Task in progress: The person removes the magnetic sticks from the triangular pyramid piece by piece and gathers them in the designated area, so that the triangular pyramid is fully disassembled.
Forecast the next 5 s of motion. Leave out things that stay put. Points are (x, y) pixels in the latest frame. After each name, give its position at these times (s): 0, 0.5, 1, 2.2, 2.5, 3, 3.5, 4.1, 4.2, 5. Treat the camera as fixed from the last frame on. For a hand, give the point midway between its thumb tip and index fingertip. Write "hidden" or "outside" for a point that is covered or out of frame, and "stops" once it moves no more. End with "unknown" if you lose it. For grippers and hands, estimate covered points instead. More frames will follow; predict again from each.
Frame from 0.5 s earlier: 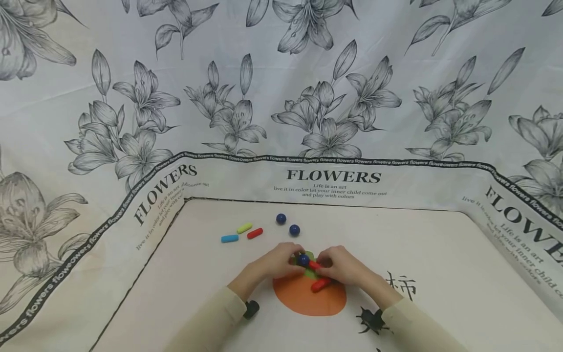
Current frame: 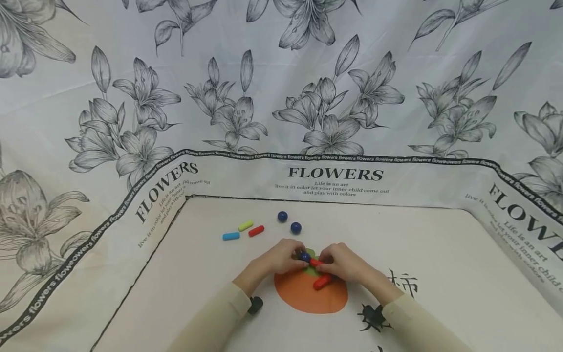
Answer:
dark blue magnetic ball: (304, 257) (305, 258) (305, 258) (314, 241) stops
left hand: (316, 259) (316, 259) (316, 259) (324, 242) (321, 236) (318, 258) (329, 265) (328, 270) (327, 270) (313, 265)
right hand: (324, 268) (324, 266) (325, 266) (328, 267) (328, 268) (336, 267) (343, 273) stops

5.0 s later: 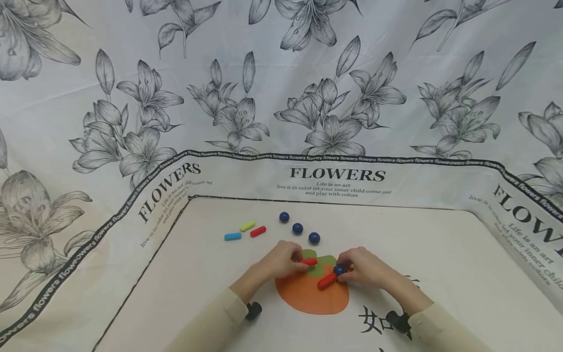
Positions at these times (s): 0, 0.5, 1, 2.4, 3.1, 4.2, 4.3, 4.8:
red magnetic stick: (308, 262) (259, 250) (249, 245) stops
red magnetic stick: (327, 281) (326, 279) (327, 279) (323, 274) (324, 274) (289, 256) (279, 253) (266, 250)
left hand: (315, 266) (267, 254) (257, 248) (326, 275) (332, 275) (298, 260) (289, 257) (277, 254)

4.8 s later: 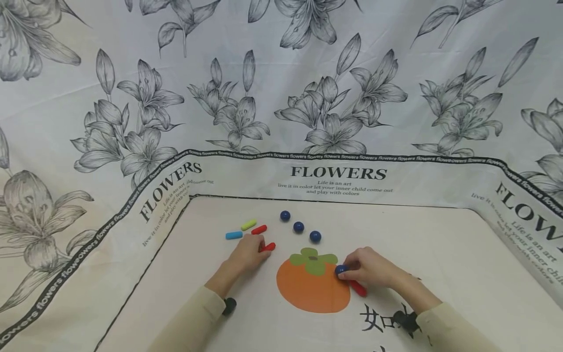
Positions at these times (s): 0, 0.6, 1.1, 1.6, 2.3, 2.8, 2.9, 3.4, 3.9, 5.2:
red magnetic stick: (356, 286) (343, 289) (339, 288) (327, 279) (324, 273) (324, 271) (325, 272) (317, 273) (273, 269) (240, 260)
dark blue magnetic ball: (340, 270) (343, 270) (341, 271) (340, 268) (339, 266) (339, 267) (339, 267) (339, 268) (338, 267) (336, 231)
left hand: (278, 252) (278, 254) (275, 250) (299, 262) (331, 278) (332, 275) (331, 275) (325, 277) (282, 271) (249, 261)
right hand: (347, 275) (351, 270) (346, 272) (343, 273) (343, 272) (342, 271) (342, 271) (343, 272) (343, 271) (343, 232)

